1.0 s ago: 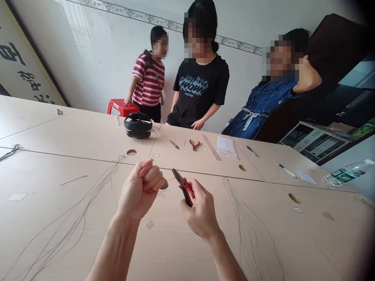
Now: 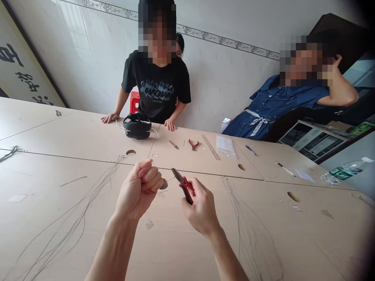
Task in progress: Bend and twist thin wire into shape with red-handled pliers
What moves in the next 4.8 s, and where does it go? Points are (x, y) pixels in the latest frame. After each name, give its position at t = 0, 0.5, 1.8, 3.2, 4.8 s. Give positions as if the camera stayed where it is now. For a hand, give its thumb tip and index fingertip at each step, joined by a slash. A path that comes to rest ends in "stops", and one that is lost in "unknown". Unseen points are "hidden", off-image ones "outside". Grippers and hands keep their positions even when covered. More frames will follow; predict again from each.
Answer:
red and black handled flat-nose pliers: (185, 187) (184, 186) (186, 189) (195, 192) (202, 187)
thin wire strand: (169, 179) (169, 179) (172, 172) (180, 191) (188, 186)
left hand: (151, 162)/(137, 179) (150, 162)/(136, 179) (176, 178)/(176, 183) (179, 191)/(173, 200) (86, 154)/(96, 164)
right hand: (187, 196)/(182, 188) (187, 197)/(182, 188) (187, 203)/(183, 194) (183, 193)/(185, 197) (193, 188)/(194, 193)

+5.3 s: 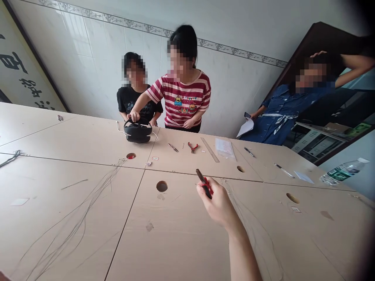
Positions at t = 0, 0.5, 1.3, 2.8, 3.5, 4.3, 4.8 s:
red and black handled flat-nose pliers: (204, 184) (196, 190) (199, 190) (197, 194) (200, 190) (195, 194) (193, 197)
thin wire strand: (194, 185) (185, 190) (185, 193) (186, 191) (184, 196) (179, 190) (176, 191)
right hand: (199, 185)/(200, 189) (190, 191)/(191, 195) (192, 190)/(194, 195) (191, 194)/(193, 198) (193, 189)/(194, 193) (190, 196)/(191, 200) (188, 199)/(189, 201)

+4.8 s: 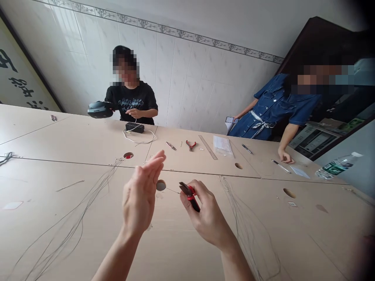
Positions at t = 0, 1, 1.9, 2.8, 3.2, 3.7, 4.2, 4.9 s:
red and black handled flat-nose pliers: (190, 197) (193, 197) (192, 199) (191, 199) (190, 196) (184, 191) stops
thin wire strand: (173, 191) (181, 194) (180, 196) (179, 195) (178, 195) (168, 181) (172, 181) (172, 181)
left hand: (140, 166)/(162, 162) (178, 192)/(177, 200) (175, 195)/(174, 204) (175, 195)/(174, 204) (175, 192)/(171, 199) (163, 182)/(160, 188) (169, 185)/(165, 190) (171, 186)/(166, 192)
right hand: (186, 198)/(187, 200) (187, 198)/(189, 201) (187, 199)/(188, 203) (188, 201)/(189, 203) (185, 197)/(187, 200) (189, 199)/(183, 194) (185, 199)/(180, 193) (185, 197)/(183, 198)

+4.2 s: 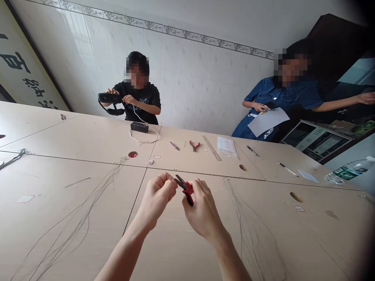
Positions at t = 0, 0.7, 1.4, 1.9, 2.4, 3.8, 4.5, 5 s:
thin wire strand: (176, 180) (176, 180) (181, 182) (181, 183) (182, 184) (185, 183) (181, 182) (181, 184)
left hand: (174, 184)/(170, 189) (175, 185)/(171, 190) (181, 186)/(165, 195) (177, 190)/(164, 197) (178, 189)/(162, 197) (183, 183)/(185, 192) (179, 183)/(179, 191) (180, 182)/(179, 192)
right hand: (189, 198)/(184, 192) (189, 196)/(187, 198) (194, 197)/(196, 199) (192, 197)/(197, 200) (194, 196)/(197, 199) (196, 196)/(194, 198) (194, 198)/(197, 202) (194, 198)/(197, 202)

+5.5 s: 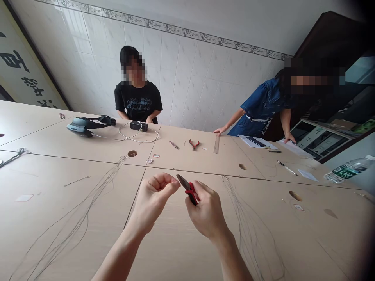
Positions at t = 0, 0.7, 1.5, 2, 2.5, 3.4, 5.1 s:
red and black handled flat-nose pliers: (190, 190) (190, 190) (189, 191) (202, 184) (205, 189) (201, 188) (214, 187)
thin wire strand: (179, 182) (179, 181) (179, 181) (183, 184) (186, 190) (183, 189) (190, 187)
left hand: (178, 181)/(177, 190) (179, 180)/(177, 190) (179, 180)/(176, 189) (179, 182)/(174, 191) (183, 188)/(179, 196) (181, 186)/(177, 194) (107, 168)/(116, 171)
right hand: (193, 197)/(196, 201) (193, 197)/(196, 201) (192, 196)/(194, 201) (190, 185)/(190, 191) (190, 189)/(190, 193) (187, 190)/(188, 196) (203, 186)/(206, 195)

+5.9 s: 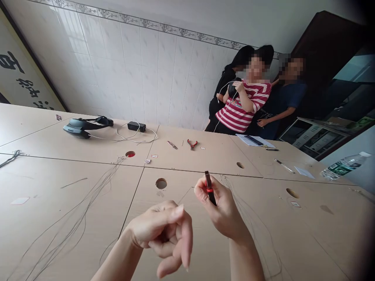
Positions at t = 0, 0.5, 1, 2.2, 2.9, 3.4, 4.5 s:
red and black handled flat-nose pliers: (210, 190) (194, 194) (194, 200) (211, 183) (193, 193) stops
thin wire strand: (187, 193) (173, 191) (172, 196) (188, 190) (171, 187) (181, 184) (180, 186)
left hand: (185, 206)/(181, 270) (125, 166)/(140, 150) (152, 163)/(171, 165) (191, 229)/outside (129, 161)/(154, 151) (177, 182)/(186, 192) (174, 184)/(175, 193)
right hand: (197, 187)/(202, 197) (184, 194)/(190, 202) (185, 200)/(189, 205) (199, 179)/(202, 189) (182, 190)/(188, 199) (185, 189)/(187, 195) (185, 188)/(188, 195)

